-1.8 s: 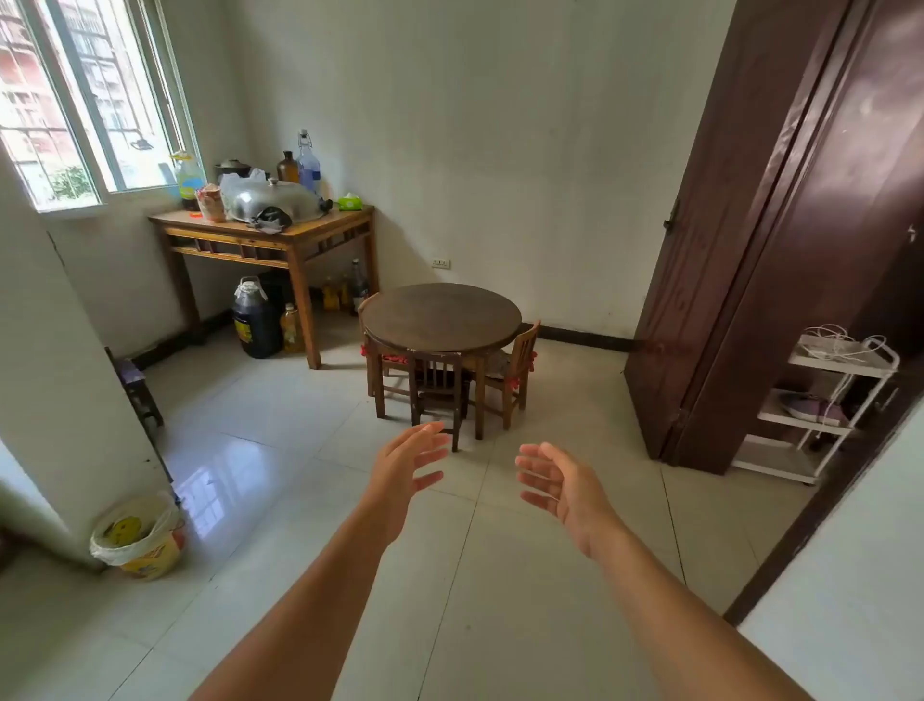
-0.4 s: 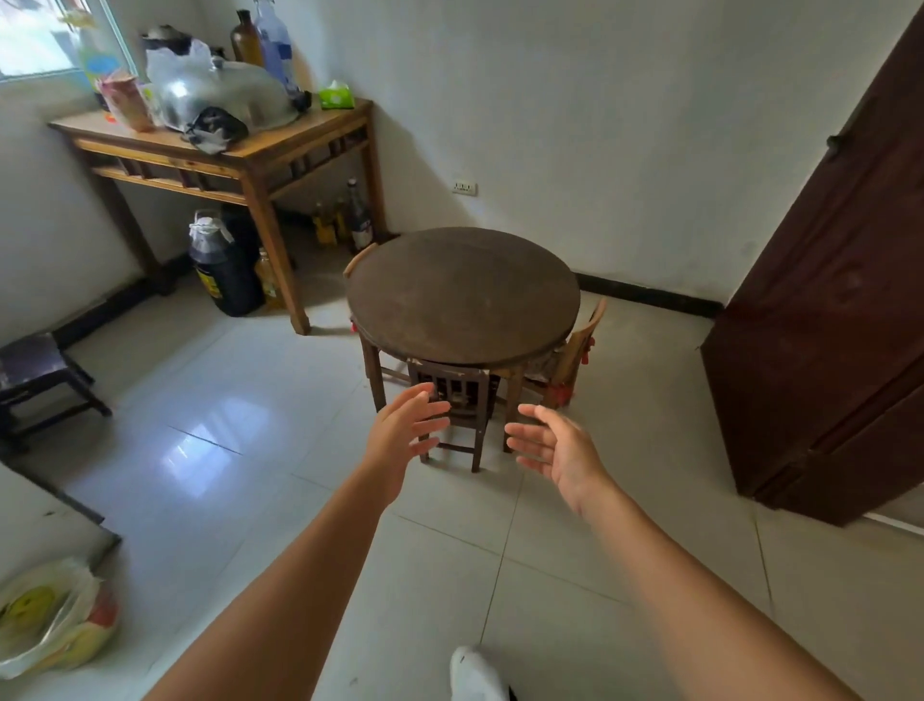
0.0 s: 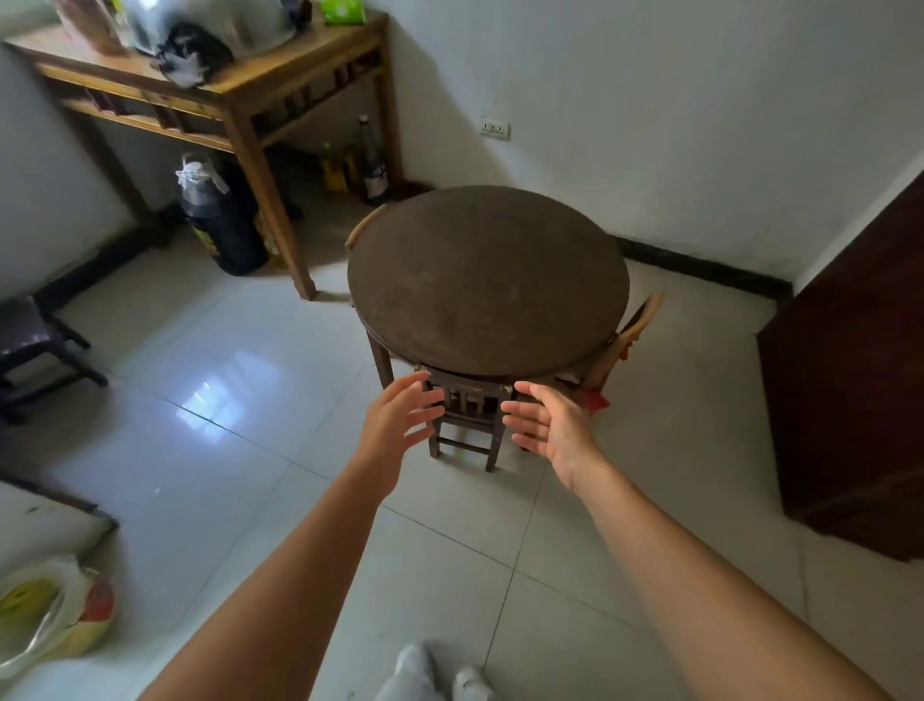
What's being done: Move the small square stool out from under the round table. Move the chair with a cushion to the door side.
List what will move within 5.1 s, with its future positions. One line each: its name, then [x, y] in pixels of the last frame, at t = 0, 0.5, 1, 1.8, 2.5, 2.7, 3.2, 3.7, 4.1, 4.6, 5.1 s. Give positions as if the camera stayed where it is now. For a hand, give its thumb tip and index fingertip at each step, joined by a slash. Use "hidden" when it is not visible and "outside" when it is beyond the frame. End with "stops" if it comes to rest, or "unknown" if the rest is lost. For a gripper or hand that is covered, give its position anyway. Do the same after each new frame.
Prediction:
small dark brown chair with chipped paint: [468, 411] [468, 411] [468, 418] [459, 428] [424, 558] [419, 588] [417, 617] [331, 608] stops
left hand: [424, 383]/[432, 376] [436, 340]/[440, 332] [432, 398]/[447, 384] [422, 441]/[435, 429] [370, 628]/[384, 609] [347, 688]/[368, 673] outside/[386, 662] [544, 629]/[515, 570] [680, 433]/[648, 402] [719, 317]/[696, 303] [667, 322]/[648, 312]
right hand: [531, 387]/[513, 387] [486, 355]/[484, 349] [481, 400]/[475, 386] [477, 455]/[466, 434] [431, 626]/[421, 594] [434, 673]/[417, 643] outside/[423, 648] [662, 634]/[649, 592] [787, 423]/[759, 417] [793, 296]/[775, 302] [685, 296]/[688, 289]

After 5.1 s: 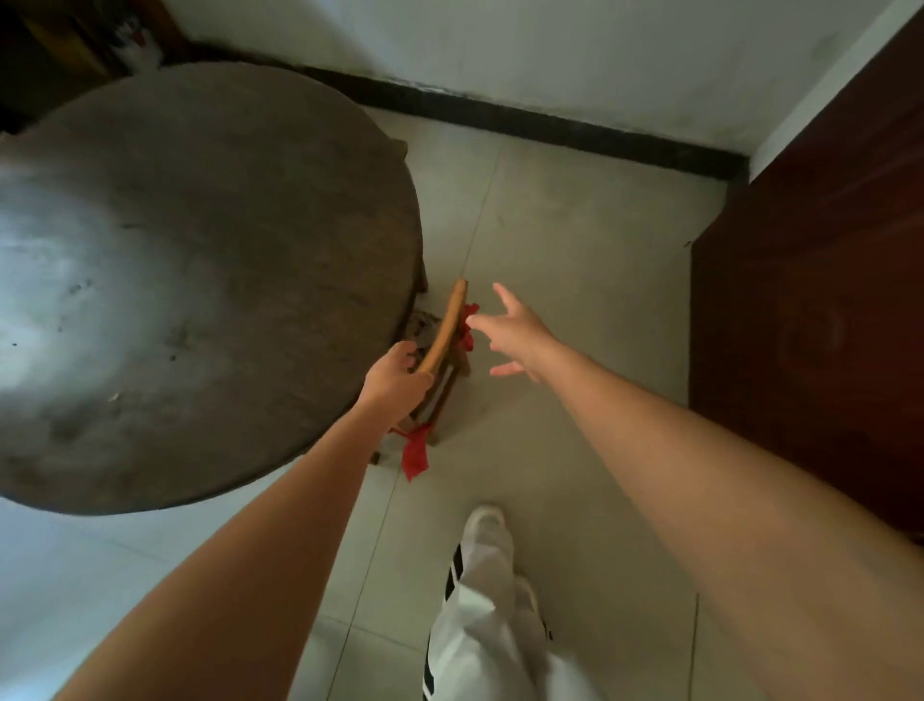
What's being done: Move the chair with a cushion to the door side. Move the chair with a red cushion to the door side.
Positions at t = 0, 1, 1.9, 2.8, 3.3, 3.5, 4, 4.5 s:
wooden chair with beige knitted cushion: [437, 369] [436, 383] [646, 427] [692, 420] stops
left hand: [433, 375]/[416, 342] [503, 389]/[501, 341] [842, 470]/[800, 427] [748, 343]/[711, 320] [270, 180]/[235, 156] outside outside outside
right hand: [465, 318]/[494, 282] [505, 334]/[530, 286] [795, 402]/[824, 356] [776, 304]/[780, 263] [427, 129]/[424, 109] [147, 93]/[158, 70] outside outside

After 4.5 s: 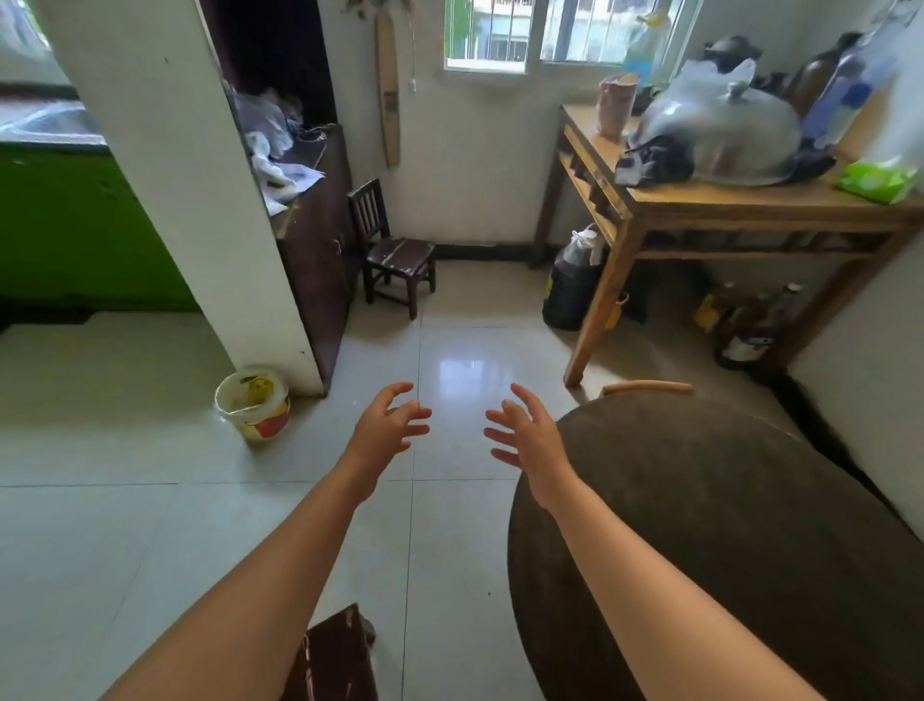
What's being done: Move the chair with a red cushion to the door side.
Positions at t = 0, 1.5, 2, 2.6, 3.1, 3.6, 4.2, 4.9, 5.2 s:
wooden chair with red knitted cushion: [647, 387] [647, 387] [647, 387] [641, 391] [633, 403] [580, 344] [521, 304] [512, 303] [512, 303]
left hand: [417, 400]/[418, 386] [577, 221]/[587, 224] [645, 287]/[657, 296] [647, 380]/[667, 390] [654, 404]/[659, 403] [585, 330]/[593, 333] [520, 290]/[532, 292] [532, 266]/[540, 272] [522, 245]/[528, 251]
right hand: [502, 398]/[506, 385] [618, 261]/[626, 271] [648, 331]/[647, 340] [621, 396]/[612, 411] [614, 399]/[613, 411] [553, 333]/[554, 336] [492, 302]/[493, 305] [477, 283]/[475, 280] [459, 259]/[456, 276]

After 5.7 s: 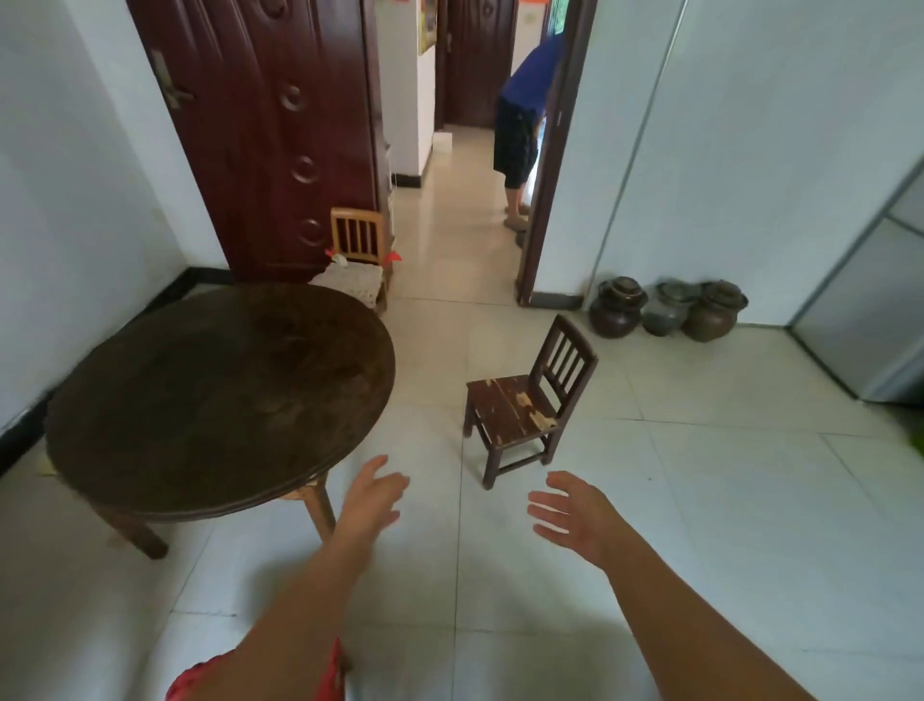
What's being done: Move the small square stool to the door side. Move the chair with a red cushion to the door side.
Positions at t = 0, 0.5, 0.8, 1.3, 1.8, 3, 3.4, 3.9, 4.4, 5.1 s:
small dark brown chair with chipped paint: [517, 409] [517, 409] [517, 409] [517, 409] [517, 413] [445, 283] [422, 284] [414, 285] stops
left hand: [408, 480]/[394, 461] [544, 359]/[531, 354] [564, 312]/[556, 309] [586, 320]/[567, 320] [583, 358]/[563, 344] [482, 231]/[462, 221] [447, 225]/[427, 221] [428, 223]/[409, 223] [413, 208]/[405, 214] [479, 220]/[467, 231]
right hand: [548, 477]/[540, 485] [615, 341]/[606, 350] [610, 292]/[603, 297] [586, 299]/[581, 300] [559, 340]/[552, 331] [460, 219]/[450, 213] [427, 219]/[416, 220] [405, 224]/[395, 225] [395, 206]/[389, 205] [444, 203]/[443, 208]

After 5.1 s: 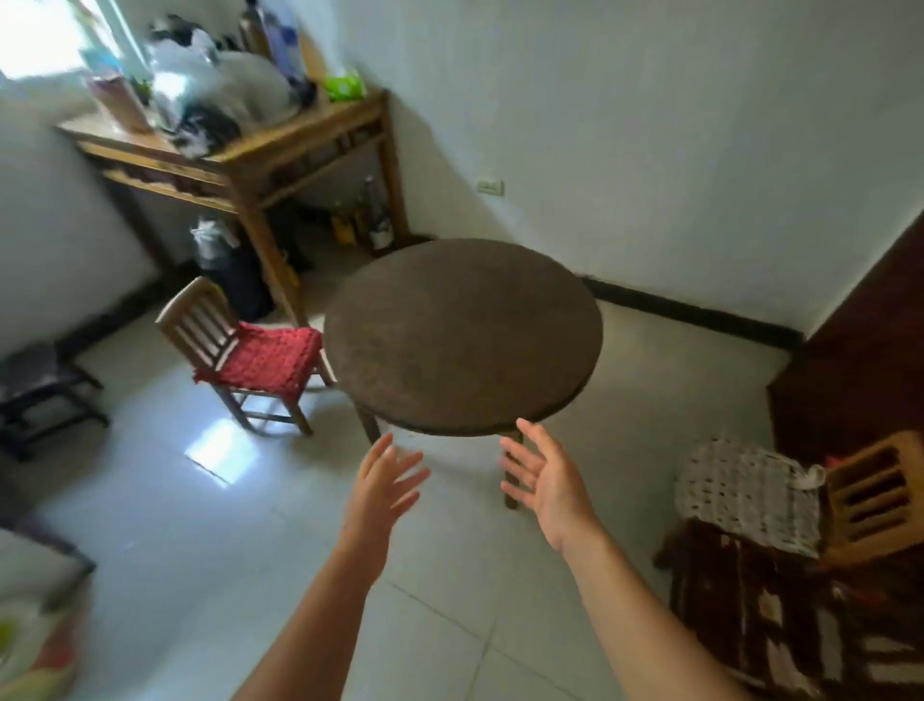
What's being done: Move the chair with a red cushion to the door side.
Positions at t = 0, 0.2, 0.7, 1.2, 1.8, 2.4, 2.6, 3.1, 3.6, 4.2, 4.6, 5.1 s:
wooden chair with red knitted cushion: [257, 358] [257, 358] [257, 358] [257, 358] [257, 358] [261, 360] [266, 366] [239, 382] [250, 464] [354, 581] [438, 664] outside
left hand: [396, 450]/[398, 435] [203, 441]/[221, 427] outside outside/[8, 257] [122, 221]/[137, 219] [196, 294]/[201, 288] [201, 302]/[208, 297] [189, 300]/[199, 293] [174, 356]/[199, 344] [281, 464]/[297, 438] [363, 574]/[412, 547] outside
right hand: [530, 430]/[512, 425] [353, 409]/[333, 412] [138, 292]/[137, 305] [118, 249]/[124, 263] [156, 235]/[164, 246] [161, 310]/[191, 301] [179, 316]/[197, 307] [153, 318]/[173, 309] [128, 381]/[161, 365] [232, 526]/[273, 489] [364, 662]/[397, 598] outside

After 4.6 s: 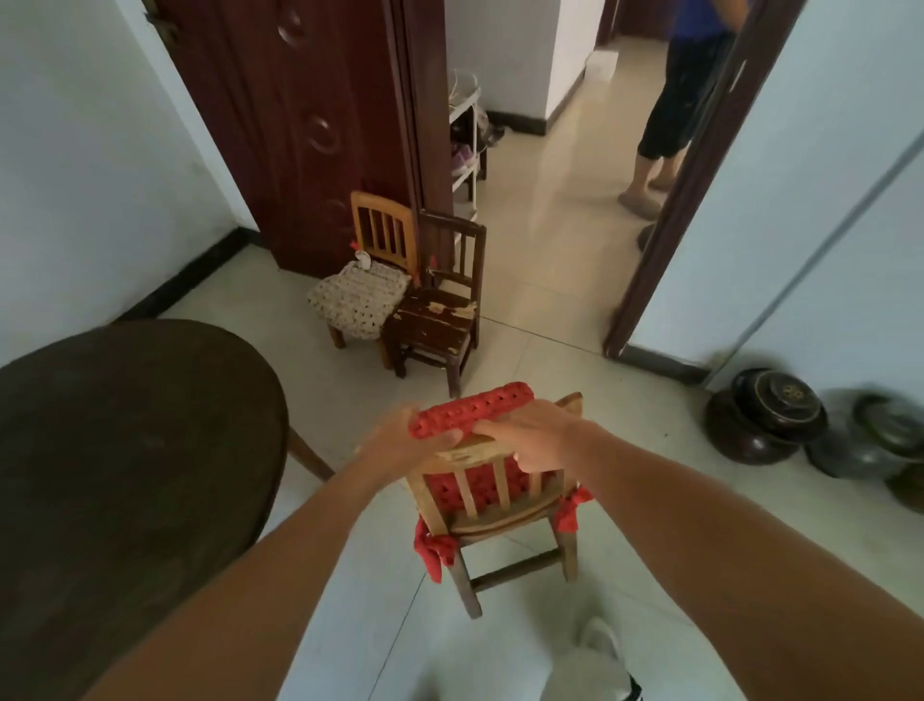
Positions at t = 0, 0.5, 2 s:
wooden chair with red knitted cushion: [488, 480] [541, 407] [522, 366]
left hand: [463, 430]/[434, 417] [595, 354]/[579, 340] [557, 255]/[546, 264]
right hand: [514, 447]/[470, 430] [589, 312]/[563, 322] [533, 260]/[508, 239]

